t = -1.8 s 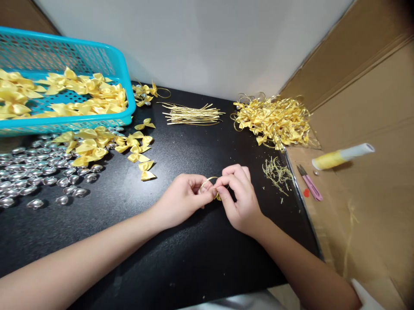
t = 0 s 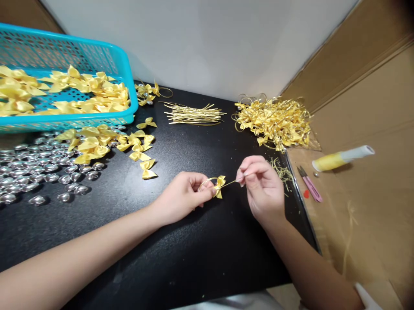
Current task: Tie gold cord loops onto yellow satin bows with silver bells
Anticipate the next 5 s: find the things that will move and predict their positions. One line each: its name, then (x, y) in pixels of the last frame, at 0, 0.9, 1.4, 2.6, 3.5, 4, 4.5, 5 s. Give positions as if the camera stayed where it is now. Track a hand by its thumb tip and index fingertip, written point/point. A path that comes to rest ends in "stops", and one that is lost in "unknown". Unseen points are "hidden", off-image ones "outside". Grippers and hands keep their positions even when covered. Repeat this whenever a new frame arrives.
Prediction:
yellow satin bow with silver bell and gold cord: (219, 187) (215, 184) (215, 186) (212, 189) (211, 198) (205, 192) (214, 205) (218, 207)
left hand: (219, 190)/(211, 200) (215, 189)/(211, 193) (215, 184)/(210, 192) (215, 186)/(209, 189) (220, 189)/(212, 197) (215, 181)/(206, 169) (223, 197)/(218, 190) (222, 196)/(217, 196)
right hand: (246, 174)/(242, 179) (241, 171)/(240, 170) (227, 176)/(226, 178) (227, 179)/(219, 172) (224, 178)/(221, 175) (217, 187)/(211, 184) (225, 171)/(227, 158) (306, 179)/(309, 182)

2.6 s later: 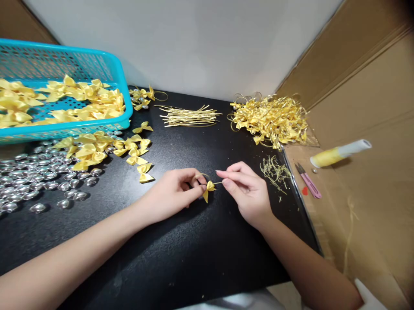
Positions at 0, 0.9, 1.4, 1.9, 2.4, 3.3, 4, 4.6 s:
yellow satin bow with silver bell and gold cord: (208, 190) (208, 199) (201, 193) (211, 205) (215, 207) (215, 207) (207, 205) (197, 201)
pink thread snips: (309, 181) (309, 181) (309, 181) (309, 181) (308, 178) (237, 174) (225, 193) (234, 200)
left hand: (211, 187)/(206, 190) (215, 190)/(209, 198) (210, 182)/(202, 170) (220, 198)/(214, 191) (219, 197)/(214, 196) (214, 195)/(209, 198) (211, 196)/(206, 197) (215, 198)/(214, 203)
right hand: (223, 180)/(214, 173) (219, 179)/(216, 175) (213, 188)/(206, 185) (221, 171)/(224, 158) (304, 176)/(308, 179) (226, 184)/(228, 182) (212, 198)/(209, 195) (220, 195)/(220, 199)

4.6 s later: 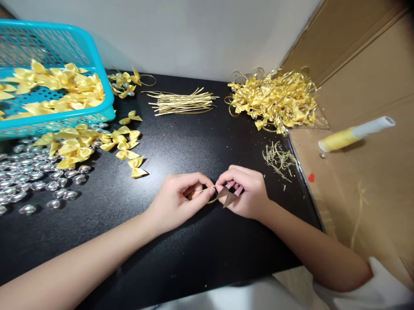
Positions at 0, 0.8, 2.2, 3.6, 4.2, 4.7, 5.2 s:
yellow satin bow with silver bell and gold cord: (194, 195) (195, 197) (196, 199) (196, 203) (193, 211) (188, 210) (195, 193)
pink thread snips: (233, 193) (220, 187) (222, 186) (235, 154) stops
left hand: (213, 190)/(213, 196) (205, 177)/(207, 182) (209, 179)/(211, 183) (212, 184)/(214, 187) (215, 190)/(215, 198) (216, 195)/(210, 203) (213, 194)/(200, 184)
right hand: (219, 187)/(219, 191) (217, 179)/(224, 201) (215, 176)/(224, 197) (233, 156)/(229, 150) (213, 187)/(205, 188) (215, 184)/(214, 191) (220, 176)/(216, 181)

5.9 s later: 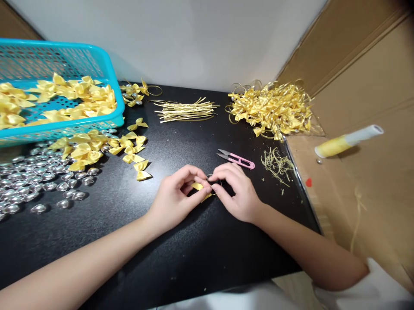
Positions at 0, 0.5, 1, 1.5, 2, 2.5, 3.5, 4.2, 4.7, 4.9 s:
left hand: (211, 190)/(205, 184) (209, 191)/(207, 188) (207, 190)/(207, 187) (207, 189)/(206, 189) (206, 188)/(198, 188) (204, 186)/(196, 187) (203, 181)/(193, 184) (198, 182)/(198, 181) (203, 185)/(204, 182) (204, 184)/(206, 183)

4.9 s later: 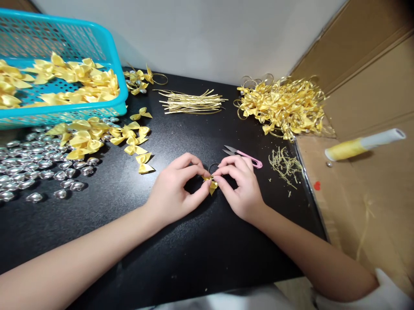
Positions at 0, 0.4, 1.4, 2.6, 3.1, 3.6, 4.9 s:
left hand: (209, 181)/(211, 180) (210, 178)/(211, 180) (211, 174)/(210, 181) (210, 178)/(211, 183) (213, 177)/(216, 173) (210, 175)/(217, 173) (215, 180)/(219, 169)

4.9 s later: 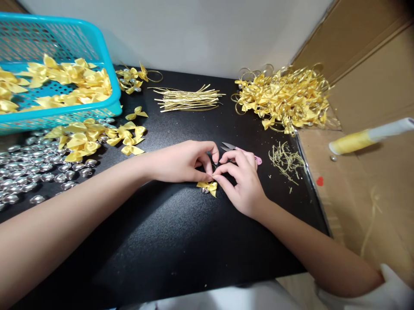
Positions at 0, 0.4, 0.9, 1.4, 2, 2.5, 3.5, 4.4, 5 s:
yellow satin bow with silver bell and gold cord: (208, 187) (208, 188) (207, 191) (205, 195) (205, 198) (206, 200) (205, 202) (202, 207) (210, 190)
left hand: (213, 179)/(216, 167) (212, 176)/(217, 169) (212, 182)/(213, 169) (209, 187)/(211, 172) (208, 186)/(211, 177) (205, 208)/(214, 192) (207, 193)/(211, 192) (203, 199)/(210, 188) (210, 187)/(206, 169)
right hand: (216, 173)/(214, 178) (216, 173)/(215, 177) (216, 174)/(215, 178) (216, 174)/(215, 177) (216, 174)/(215, 177) (218, 174)/(216, 178) (215, 177)/(215, 181) (217, 176)/(215, 181) (228, 168)/(224, 174)

